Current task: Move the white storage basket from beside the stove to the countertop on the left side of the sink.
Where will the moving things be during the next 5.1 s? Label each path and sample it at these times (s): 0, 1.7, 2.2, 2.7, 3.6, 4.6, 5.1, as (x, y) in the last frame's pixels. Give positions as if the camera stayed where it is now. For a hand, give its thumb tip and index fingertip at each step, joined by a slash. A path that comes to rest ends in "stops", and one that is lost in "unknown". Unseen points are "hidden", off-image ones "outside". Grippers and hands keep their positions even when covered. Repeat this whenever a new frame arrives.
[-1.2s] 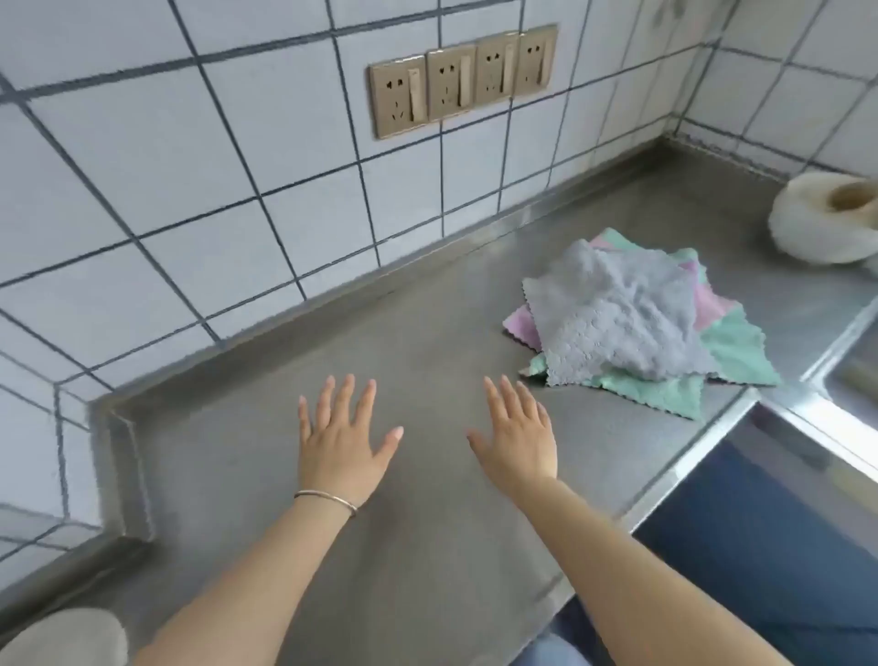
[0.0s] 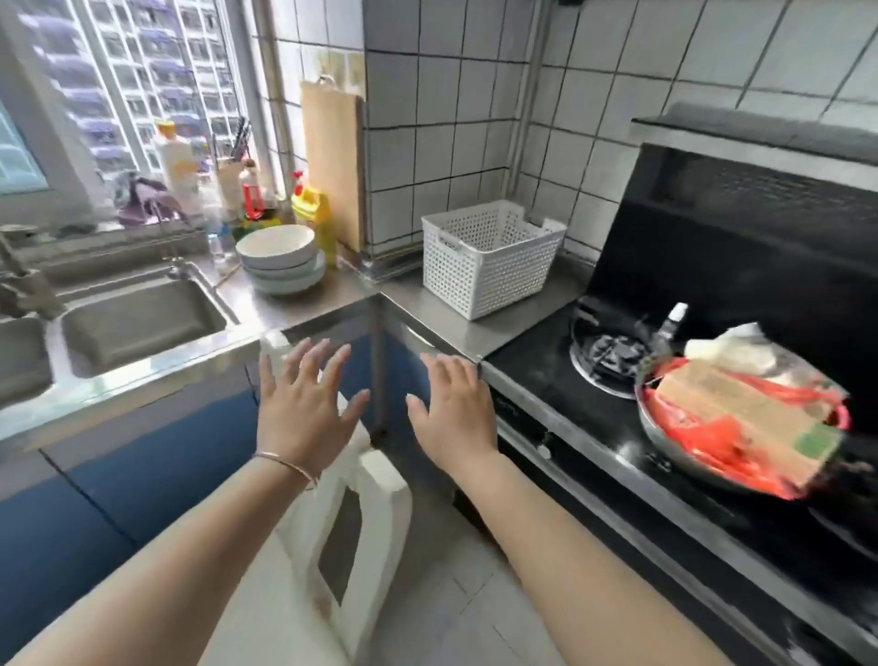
white perforated storage basket: (491, 261) (504, 235) (459, 187) (274, 232) hidden hidden hidden
left hand: (366, 386)/(346, 341) (437, 237)/(427, 248) (351, 194)/(342, 214) outside unknown
right hand: (409, 392)/(426, 350) (525, 209)/(531, 220) (481, 159)/(484, 174) (327, 176)/(328, 197) unknown

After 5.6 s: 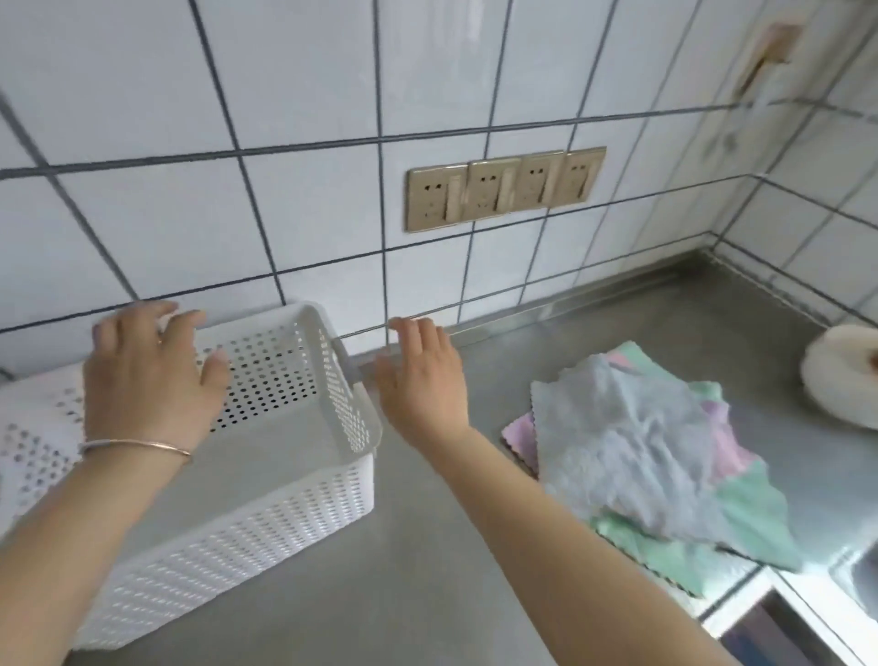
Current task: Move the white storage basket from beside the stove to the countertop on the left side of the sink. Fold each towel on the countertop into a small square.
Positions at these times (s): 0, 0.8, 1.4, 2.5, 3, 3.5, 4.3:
purple and grey towel: (627, 446) (609, 437) (621, 411) (477, 504) (507, 656) (488, 625) (481, 619)
left hand: (210, 351)/(189, 322) (627, 565)/(626, 521) (645, 493)/(644, 472) (417, 608)/(477, 585) outside (376, 653)/(366, 648) (365, 632)/(357, 661)
right hand: (384, 351)/(392, 326) (675, 549)/(654, 516) (699, 454)/(694, 467) (634, 507)/(614, 516) (629, 626)/(652, 618) (572, 539)/(568, 554) (552, 528)/(570, 544)

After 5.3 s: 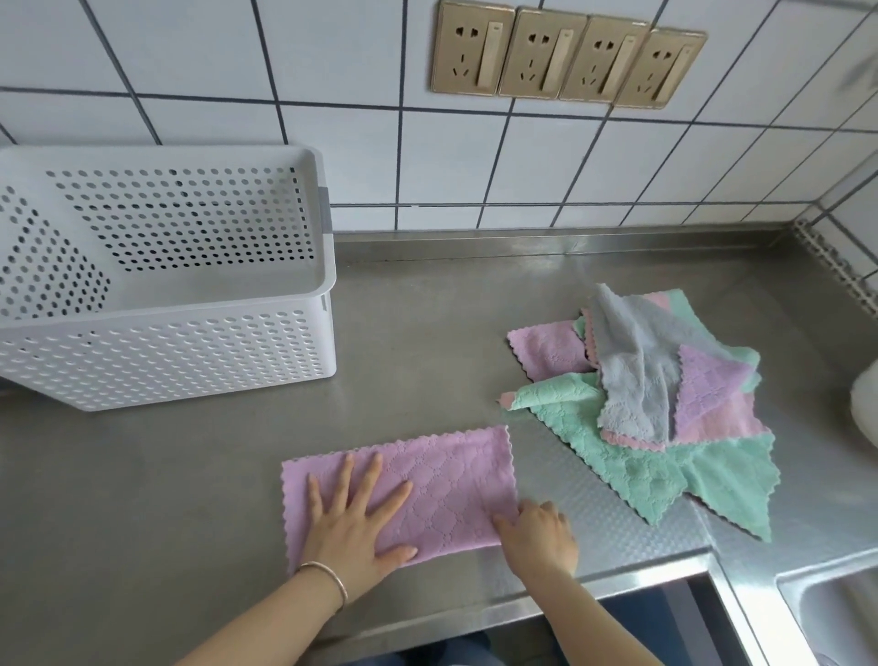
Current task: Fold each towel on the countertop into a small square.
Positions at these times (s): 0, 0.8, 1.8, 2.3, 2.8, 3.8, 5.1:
purple and grey towel: (405, 497) (353, 504) (332, 516) (328, 519) (330, 511) (404, 313) (409, 324)
purple and grey towel: (658, 368) (658, 368) (658, 368) (658, 368) (658, 368) (658, 368) (621, 358)
left hand: (414, 548)/(399, 495) (389, 459)/(381, 464) (273, 501)/(279, 503) (265, 522)/(293, 508) (324, 522)/(291, 497) (400, 313)/(370, 310) (661, 371)/(670, 372)
right hand: (499, 504)/(519, 502) (384, 529)/(381, 523) (381, 556)/(352, 515) (370, 564)/(345, 523) (335, 566)/(345, 503) (403, 344)/(409, 311) (698, 377)/(678, 385)

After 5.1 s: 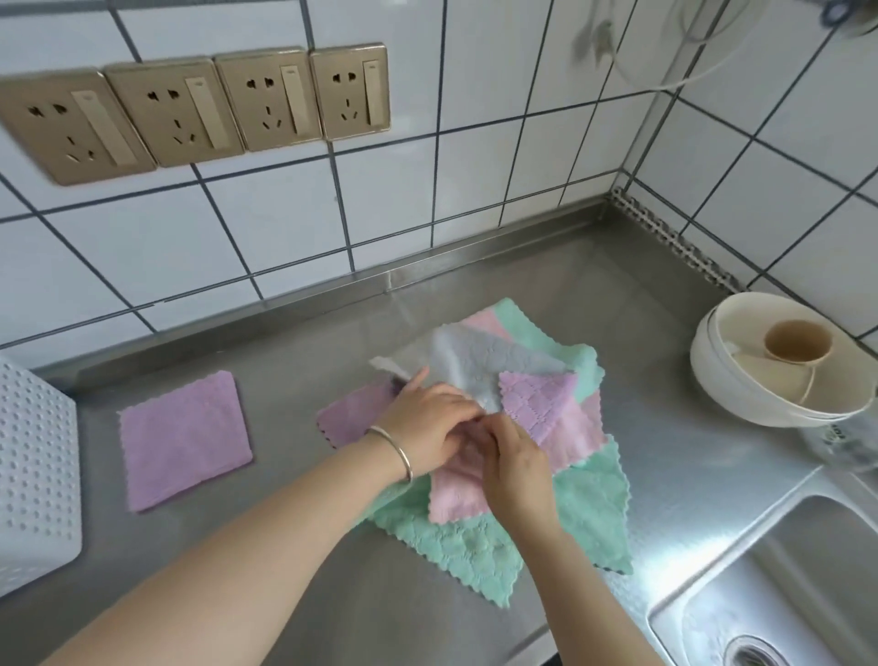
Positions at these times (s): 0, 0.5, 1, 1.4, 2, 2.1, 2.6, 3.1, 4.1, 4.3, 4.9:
purple and grey towel: (480, 382) (444, 362) (142, 427) (46, 484) outside outside outside (237, 660) (238, 662) outside outside
left hand: (459, 428)/(475, 421) (328, 340)/(294, 342) outside outside outside outside outside outside outside/(200, 623) outside/(192, 638) outside
right hand: (486, 432)/(478, 440) (492, 298)/(529, 298) (255, 337)/(296, 338) (175, 397)/(212, 411) outside outside (314, 595)/(317, 598) (311, 580)/(325, 570) (329, 581)/(352, 568) (313, 602)/(341, 602) outside

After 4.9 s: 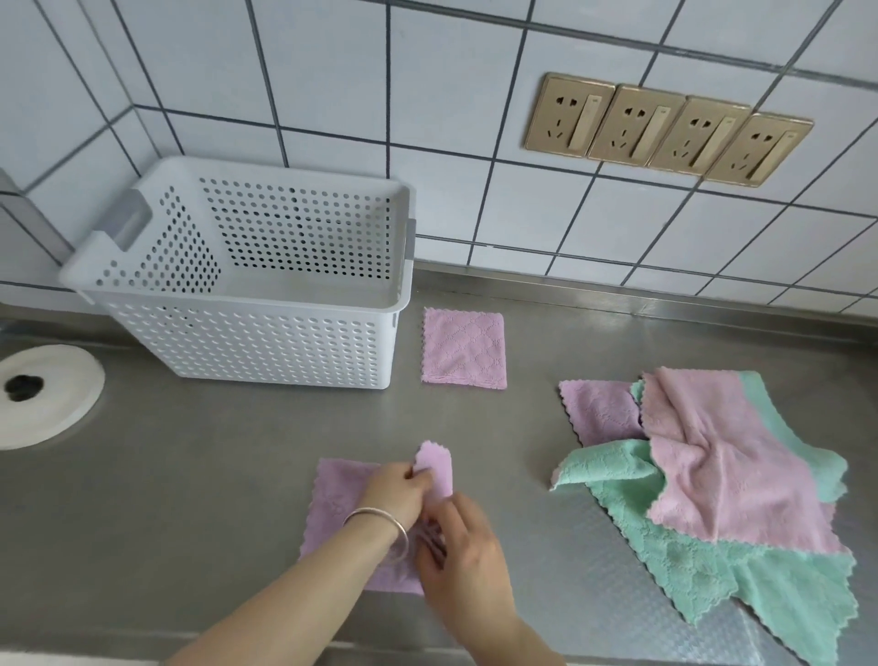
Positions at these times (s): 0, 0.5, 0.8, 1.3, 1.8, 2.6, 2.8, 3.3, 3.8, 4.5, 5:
purple and grey towel: (384, 519) (368, 514) (362, 516) (361, 519) (360, 507) (267, 441) stops
green and pink towel: (734, 457) (734, 457) (734, 457) (734, 457) (734, 457) (734, 457) (734, 457) (768, 431) (681, 383) (444, 497) (435, 538)
left hand: (439, 469)/(435, 495) (336, 491)/(332, 473) (314, 487)/(306, 473) (292, 494)/(267, 469) (350, 531)/(335, 487) (428, 430)/(430, 410) (554, 443)/(564, 422) (745, 456)/(721, 443) (624, 323)/(576, 318) (335, 551)/(349, 573) (330, 513)/(326, 533)
right hand: (427, 540)/(423, 515) (396, 580)/(381, 513) (387, 582)/(367, 524) (366, 594)/(363, 527) (365, 555)/(379, 486) (552, 455)/(561, 438) (637, 494)/(657, 483) (807, 466)/(781, 464) (834, 323)/(856, 359) (552, 561)/(607, 583) (522, 523)/(537, 551)

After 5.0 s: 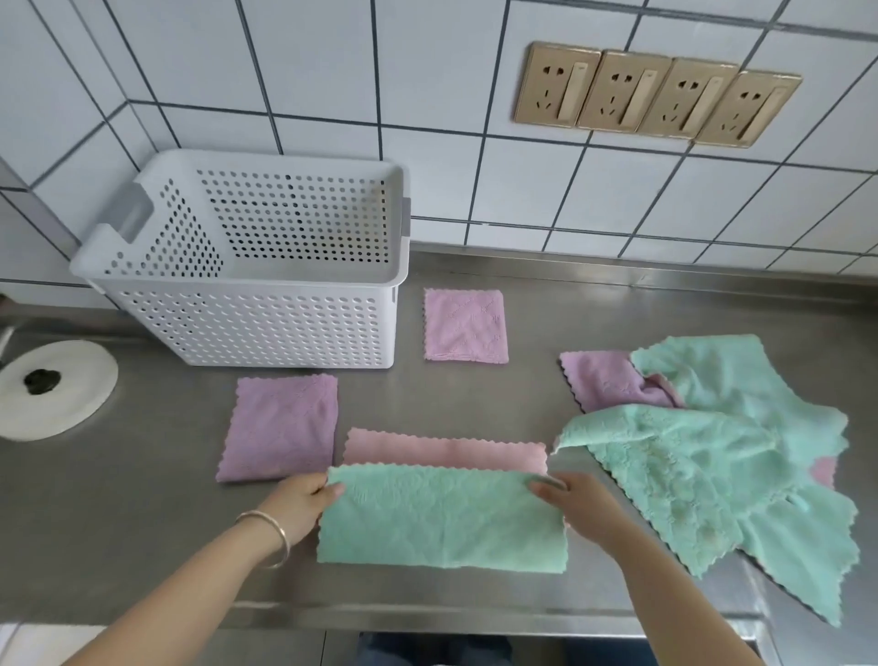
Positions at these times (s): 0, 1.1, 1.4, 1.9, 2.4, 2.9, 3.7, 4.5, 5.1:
green and pink towel: (444, 505) (446, 494) (445, 492) (439, 490) (403, 468) (388, 483) (390, 486) (470, 315) (463, 325)
left hand: (342, 484)/(339, 504) (357, 446)/(339, 460) (416, 492)/(414, 461) (453, 537)/(455, 456) (426, 443)/(422, 468) (349, 461)/(338, 484) (359, 479)/(335, 480) (433, 298)/(437, 317) (434, 314)/(419, 308)
right hand: (527, 486)/(544, 511) (541, 449)/(549, 461) (549, 496)/(563, 489) (528, 521)/(539, 527) (409, 515)/(416, 484) (383, 569)/(397, 485) (432, 485)/(449, 464) (492, 295)/(501, 302) (509, 315)/(524, 300)

